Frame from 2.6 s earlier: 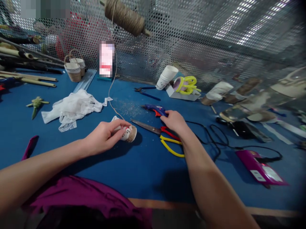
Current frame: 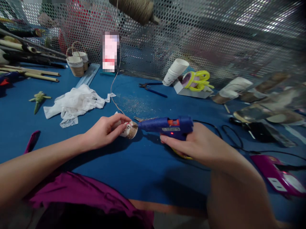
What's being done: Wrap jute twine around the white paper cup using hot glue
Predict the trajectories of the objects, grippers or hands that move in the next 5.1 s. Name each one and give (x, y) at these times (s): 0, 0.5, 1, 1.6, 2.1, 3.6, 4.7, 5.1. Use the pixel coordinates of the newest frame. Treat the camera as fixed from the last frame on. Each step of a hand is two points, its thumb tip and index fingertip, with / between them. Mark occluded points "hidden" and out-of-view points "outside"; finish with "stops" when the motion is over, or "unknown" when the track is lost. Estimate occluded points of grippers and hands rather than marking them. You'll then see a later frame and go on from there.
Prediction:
right hand: (160, 140)/(176, 145) (159, 140)/(174, 145) (158, 139)/(172, 145) (158, 134)/(167, 142) (157, 133)/(167, 141) (160, 138)/(173, 145) (159, 135)/(168, 142) (159, 138)/(171, 145)

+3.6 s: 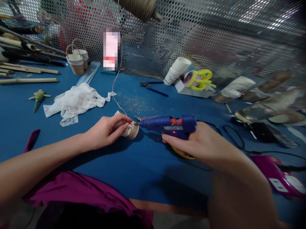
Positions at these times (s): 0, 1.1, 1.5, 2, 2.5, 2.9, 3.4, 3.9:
blue hot glue gun: (173, 125) (172, 124) (173, 125) (173, 126) (173, 128) (173, 130) (172, 124) (168, 121)
right hand: (161, 138)/(174, 145) (160, 135)/(169, 142) (160, 137)/(172, 144) (160, 136)/(172, 145) (160, 139)/(171, 146) (160, 141)/(176, 147) (161, 135)/(173, 144) (158, 133)/(165, 141)

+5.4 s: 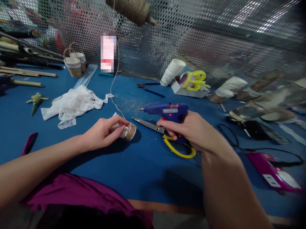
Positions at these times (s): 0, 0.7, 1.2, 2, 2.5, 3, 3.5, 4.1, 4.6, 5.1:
white paper cup partly wrapped in twine: (126, 130) (127, 132) (131, 137) (130, 138) (131, 139) (133, 139) (133, 139) (128, 127) (125, 126) (125, 127)
blue hot glue gun: hidden (153, 107) (163, 109) stops
strand of jute twine: (111, 89) (109, 87) (114, 87) (120, 86) (118, 87) (118, 87) (118, 87) (113, 85) stops
left hand: (122, 128)/(128, 125) (125, 137)/(133, 134) (126, 137)/(134, 131) (129, 131)/(132, 128) (128, 134)/(133, 130) (128, 137)/(132, 132) (127, 137)/(132, 135) (123, 128)/(129, 115) (126, 126)/(131, 118) (125, 120)/(131, 118)

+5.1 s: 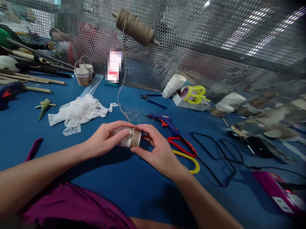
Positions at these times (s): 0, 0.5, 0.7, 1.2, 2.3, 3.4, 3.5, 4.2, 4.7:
blue hot glue gun: (165, 120) (165, 120) (166, 122) (176, 118) (162, 138) (163, 138) (162, 137) (162, 142) (163, 137)
left hand: (130, 131)/(135, 129) (127, 130)/(127, 132) (127, 132)/(129, 133) (126, 131)/(129, 132) (125, 127)/(126, 128) stops
right hand: (131, 147)/(134, 129) (156, 122)/(158, 116) (165, 125)/(168, 125) (167, 127)/(169, 127) (151, 146)/(156, 149) (152, 146)/(160, 150) (151, 144)/(161, 150) (151, 149)/(152, 154) (151, 144)/(162, 152)

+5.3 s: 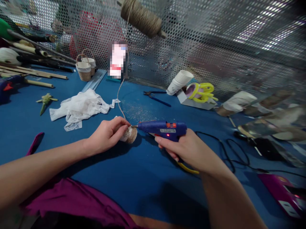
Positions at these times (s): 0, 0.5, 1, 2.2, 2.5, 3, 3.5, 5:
white paper cup partly wrapped in twine: (127, 134) (128, 133) (127, 133) (127, 133) (127, 133) (128, 133) (128, 133) (136, 147)
blue hot glue gun: (166, 129) (165, 128) (167, 130) (169, 137) (167, 139) (169, 134) (164, 128) (170, 119)
strand of jute twine: (118, 94) (119, 93) (119, 94) (117, 94) (117, 94) (117, 94) (118, 93) (134, 91)
left hand: (126, 127)/(129, 128) (126, 127)/(129, 128) (126, 127)/(129, 127) (126, 127)/(129, 128) (126, 126)/(128, 127) (126, 127)/(128, 127) (126, 127)/(130, 128) (133, 142)/(139, 139)
right hand: (154, 138)/(163, 147) (153, 137)/(162, 146) (154, 139)/(163, 147) (155, 148)/(168, 155) (153, 149)/(165, 156) (154, 144)/(166, 152) (152, 137)/(161, 146) (142, 128)/(143, 130)

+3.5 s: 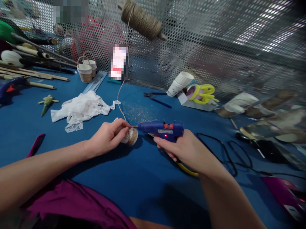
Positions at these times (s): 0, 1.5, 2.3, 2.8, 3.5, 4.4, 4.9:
white paper cup partly wrapped in twine: (128, 135) (137, 149) (136, 150) (137, 149) (128, 133) (135, 133) (132, 134)
blue hot glue gun: (164, 130) (171, 121) stops
strand of jute twine: (118, 95) (134, 92) (139, 92) (136, 91) (121, 92) (128, 90) (126, 90)
left hand: (127, 129)/(130, 130) (133, 144)/(139, 141) (134, 142)/(138, 140) (134, 143)/(137, 140) (127, 121)/(129, 123) (133, 141)/(140, 126) (131, 130)/(138, 125)
right hand: (153, 139)/(162, 148) (142, 130)/(144, 131) (142, 128)/(145, 130) (140, 130)/(142, 134) (138, 132)/(142, 126) (144, 129)/(146, 133) (138, 135)/(142, 137)

